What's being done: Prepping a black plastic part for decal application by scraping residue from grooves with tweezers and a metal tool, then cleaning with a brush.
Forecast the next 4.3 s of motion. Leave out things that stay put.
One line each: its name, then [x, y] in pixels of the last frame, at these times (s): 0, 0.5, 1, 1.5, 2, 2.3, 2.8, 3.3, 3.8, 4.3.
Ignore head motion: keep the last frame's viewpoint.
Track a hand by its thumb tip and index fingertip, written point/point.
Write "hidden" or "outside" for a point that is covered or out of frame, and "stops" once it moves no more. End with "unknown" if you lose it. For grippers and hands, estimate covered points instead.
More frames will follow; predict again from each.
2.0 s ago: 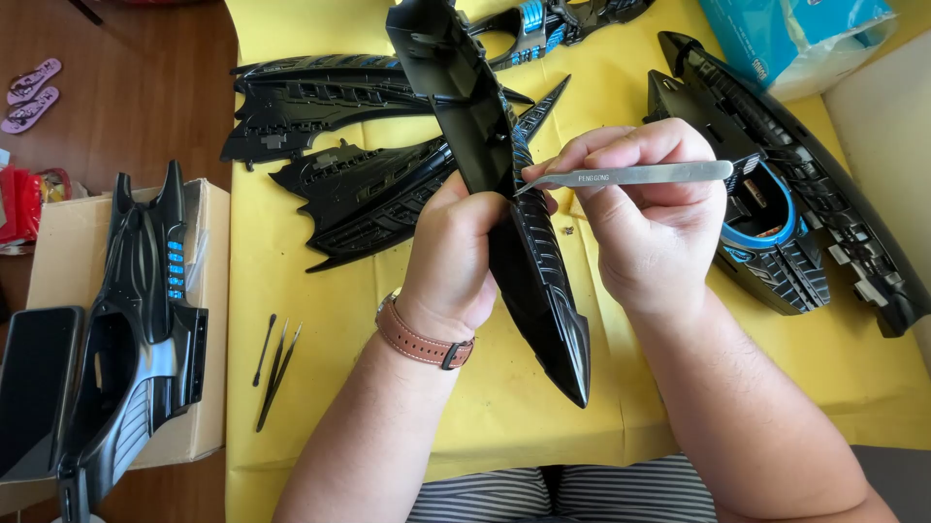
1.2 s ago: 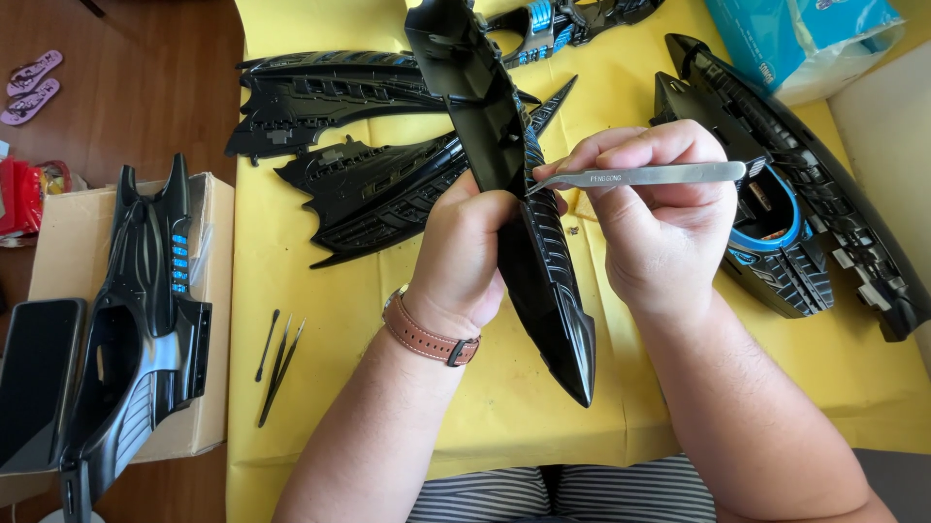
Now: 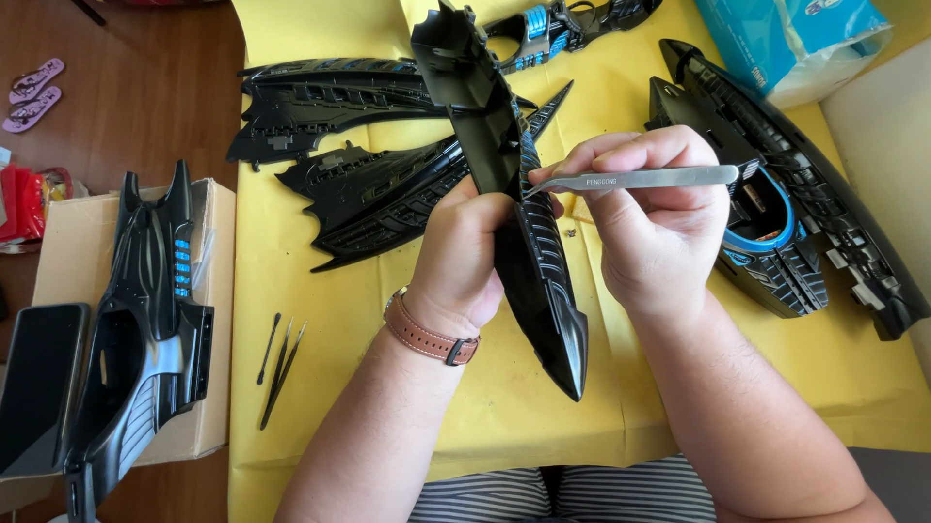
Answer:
silver curved-tip tweezers: [633, 180] [639, 182] [637, 183] [641, 192] [630, 212] [627, 221] [639, 218] [631, 218] [632, 213] [642, 201]
right hand: [591, 175]/[612, 172] [593, 173]/[613, 177] [591, 172]/[612, 179] [593, 172]/[613, 189] [584, 191]/[600, 200] [588, 192]/[608, 206] [604, 186]/[620, 206] [589, 193]/[606, 201] [588, 188]/[609, 199] [599, 177]/[618, 191]

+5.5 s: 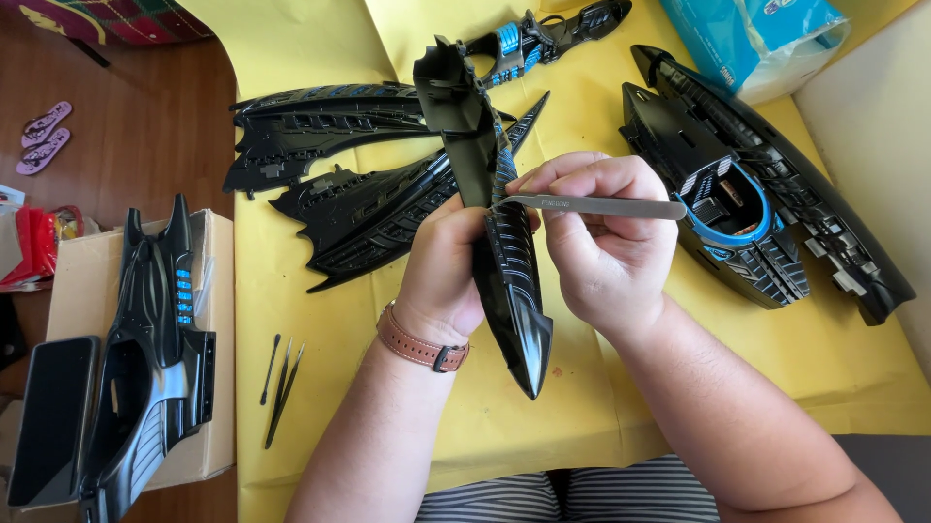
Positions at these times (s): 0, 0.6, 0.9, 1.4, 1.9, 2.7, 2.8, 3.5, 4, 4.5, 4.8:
silver curved-tip tweezers: [589, 205] [603, 206] [610, 212] [608, 228] [609, 233] [641, 216] [614, 231] [589, 216] [586, 221] [593, 213] [591, 212]
left hand: [514, 214]/[522, 195] [510, 216]/[526, 197] [509, 215]/[526, 202] [504, 206]/[517, 204] [501, 200]/[531, 185] [517, 220]/[520, 205] [503, 225]/[507, 201] [509, 214]/[520, 197] [508, 217]/[507, 205] [511, 223]/[525, 205] [515, 217]/[524, 204]
right hand: [548, 191]/[567, 199] [563, 185]/[581, 200] [567, 188]/[583, 208] [574, 205]/[575, 231] [572, 202]/[566, 239] [610, 195]/[619, 190] [578, 208]/[587, 209] [555, 212]/[561, 207] [548, 210]/[553, 217] [556, 203]/[564, 207] [554, 205]/[563, 207]

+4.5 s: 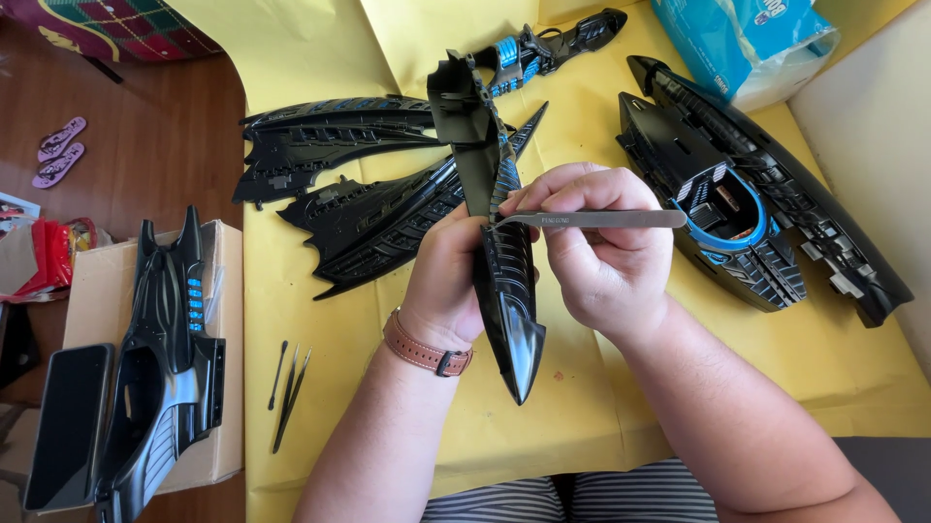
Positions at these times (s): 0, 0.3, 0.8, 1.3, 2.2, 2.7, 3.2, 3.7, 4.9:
silver curved-tip tweezers: [586, 219] [584, 219] [584, 220] [582, 231] [582, 226] [591, 223] [595, 228] [596, 240] [602, 225]
left hand: [510, 230]/[524, 212] [514, 224]/[522, 211] [513, 228]/[524, 210] [510, 231]/[507, 215] [513, 227]/[514, 217] [512, 226]/[519, 215] [507, 219]/[515, 213] [505, 202]/[511, 206] [487, 200]/[525, 176]
right hand: [551, 210]/[559, 215] [549, 212]/[558, 214] [547, 210]/[557, 214] [547, 213]/[545, 227] [544, 210]/[550, 221] [549, 204]/[553, 220] [562, 207]/[557, 235] [562, 216]/[563, 235] [565, 219]/[574, 219]

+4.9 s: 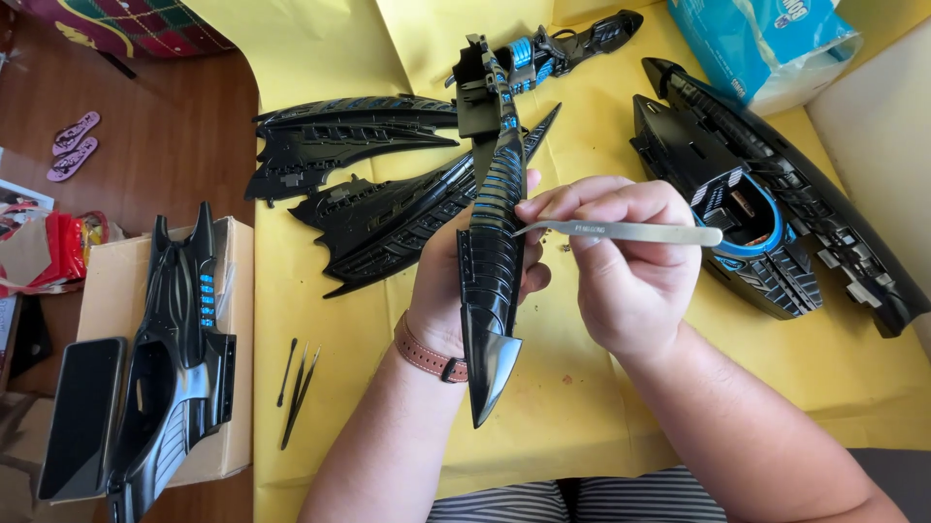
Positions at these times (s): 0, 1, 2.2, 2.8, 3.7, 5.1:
silver curved-tip tweezers: [618, 231] [663, 157] [610, 202] [616, 204] [629, 209] [619, 215]
left hand: [500, 203]/[538, 179] [502, 213]/[522, 175] [519, 235]/[527, 207] [518, 231]/[529, 210] [521, 223]/[537, 203] [519, 237]/[529, 215]
right hand: [580, 224]/[590, 224] [617, 169]/[634, 143] [574, 209]/[565, 215] [576, 199]/[565, 213] [585, 213]/[578, 223] [574, 223]/[566, 231]

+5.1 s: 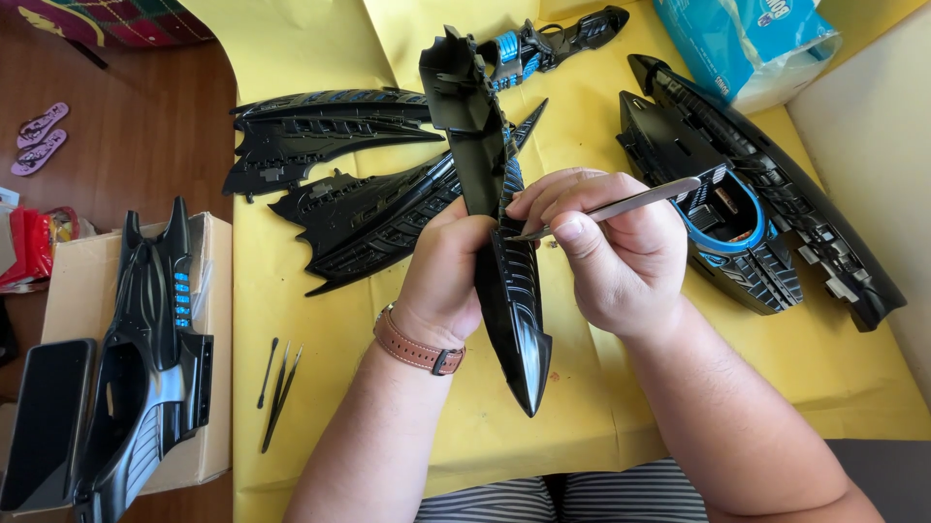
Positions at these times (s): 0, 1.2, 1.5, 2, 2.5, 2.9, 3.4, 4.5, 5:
long black ribbed plastic hull part with blue decals: [495, 214] [497, 214] [496, 214] [496, 213] [505, 181] [496, 168] [478, 156] [296, 115] [307, 115]
silver curved-tip tweezers: [608, 209] [617, 202] [618, 203] [615, 214] [692, 146] [654, 158] [659, 173] [513, 226] [520, 210]
left hand: [506, 232]/[516, 209] [510, 226]/[520, 202] [510, 227]/[526, 201] [509, 221]/[524, 201] [499, 225]/[543, 180] [494, 224]/[534, 174] [493, 227]/[516, 150] [443, 181]/[425, 150] [434, 177]/[426, 152]
right hand: [563, 217]/[554, 225] [571, 214]/[565, 222] [570, 216]/[566, 224] [568, 229]/[564, 237] [706, 142]/[647, 152] [625, 183]/[608, 156] [637, 186]/[611, 170] [478, 259]/[480, 201] [490, 209]/[477, 200]

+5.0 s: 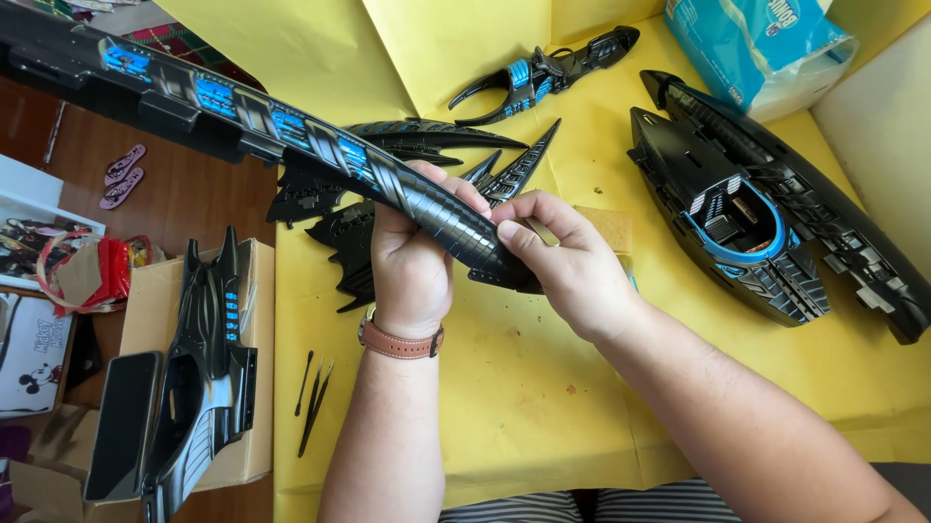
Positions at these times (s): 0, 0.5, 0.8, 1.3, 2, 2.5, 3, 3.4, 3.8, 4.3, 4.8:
long black ribbed plastic hull part with blue decals: [332, 153] [330, 151] [328, 155] [324, 160] [329, 153] [350, 130] [345, 149] [329, 158] [308, 162] [328, 152] [329, 152]
silver curved-tip tweezers: [527, 228] [535, 237] [533, 229] hidden hidden hidden [638, 174] [632, 194] [632, 186] [599, 213] [599, 209]
left hand: [446, 201]/[437, 179] [444, 202]/[426, 179] [438, 198]/[428, 180] [437, 196]/[428, 181] [422, 196]/[423, 164] [475, 209]/[446, 163] [436, 203]/[441, 174] [440, 211]/[425, 168] [437, 216]/[409, 161] [453, 216]/[427, 169] [461, 219]/[427, 167]
right hand: [498, 228]/[486, 220] [480, 254]/[488, 213] [498, 228]/[493, 218] [503, 218]/[487, 215] [496, 221]/[489, 212] [530, 193]/[519, 177] [619, 168]/[622, 152] [620, 190]/[613, 185] [600, 190]/[611, 178] [568, 204]/[573, 204] [564, 200]/[573, 202]

